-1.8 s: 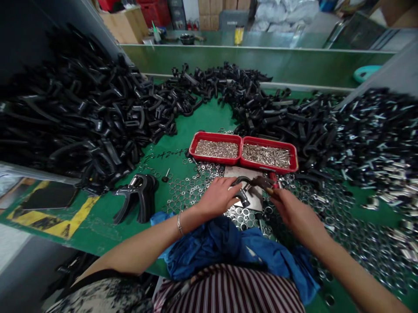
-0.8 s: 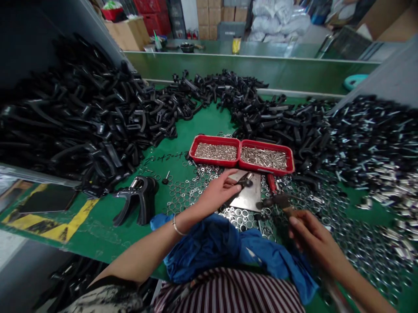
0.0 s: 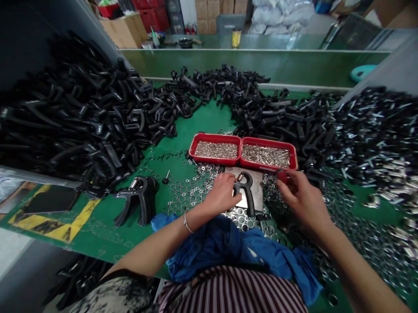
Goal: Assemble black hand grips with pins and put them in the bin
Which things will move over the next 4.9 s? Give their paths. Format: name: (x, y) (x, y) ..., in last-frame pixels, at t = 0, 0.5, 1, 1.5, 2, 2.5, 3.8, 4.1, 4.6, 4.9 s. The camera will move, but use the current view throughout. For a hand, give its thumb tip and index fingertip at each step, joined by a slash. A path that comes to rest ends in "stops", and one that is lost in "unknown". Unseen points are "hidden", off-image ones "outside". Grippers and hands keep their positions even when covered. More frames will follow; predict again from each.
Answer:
red-handled tool: (281, 177) (261, 171) (257, 174) (265, 171) (257, 179) (267, 163) (271, 192) stops
left hand: (240, 193)/(240, 181) (240, 194)/(239, 181) (241, 196)/(239, 180) (241, 196)/(238, 181) (241, 196)/(237, 181) (241, 195)/(238, 182) (210, 147)/(212, 148) (209, 146)/(210, 149) (209, 143)/(209, 144) (203, 158)/(205, 157)
right hand: (278, 182)/(282, 175) (256, 169)/(257, 168) (246, 174)/(250, 172) (259, 171)/(262, 170) (249, 180)/(252, 179) (263, 164)/(261, 167) (240, 152)/(241, 155) (228, 148)/(229, 150) (231, 144)/(231, 146) (261, 177)/(264, 179)

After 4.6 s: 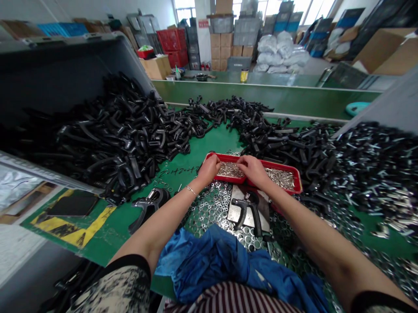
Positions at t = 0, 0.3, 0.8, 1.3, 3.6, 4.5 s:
wooden-handled hammer: (299, 243) (299, 243) hidden hidden (305, 227) (264, 203)
left hand: (220, 162)/(220, 163) (215, 175)/(216, 175) (251, 204)/(246, 202) (245, 206)/(245, 203) (219, 162)/(220, 163) (243, 187)/(245, 189)
right hand: (239, 164)/(239, 166) (268, 196)/(270, 199) (266, 209)/(267, 212) (262, 210)/(263, 214) (307, 247)/(309, 245) (269, 210)/(270, 221)

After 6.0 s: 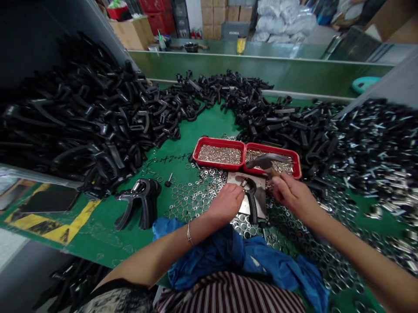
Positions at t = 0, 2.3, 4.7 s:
wooden-handled hammer: (270, 170) hidden (288, 221)
stack of black hand grips: (140, 201) (135, 218) (150, 275)
left hand: (245, 198)/(244, 196) (143, 243)/(133, 223) (138, 303)/(141, 293)
right hand: (269, 180)/(269, 187) (109, 201)/(110, 207) outside/(147, 298)

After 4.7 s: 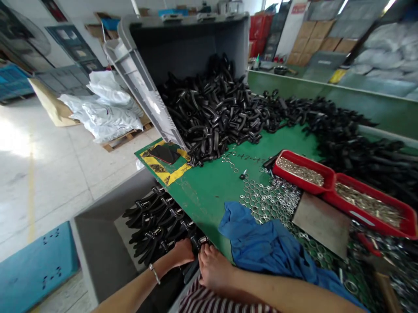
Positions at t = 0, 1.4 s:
left hand: (190, 257)/(191, 252) (243, 167)/(244, 158)

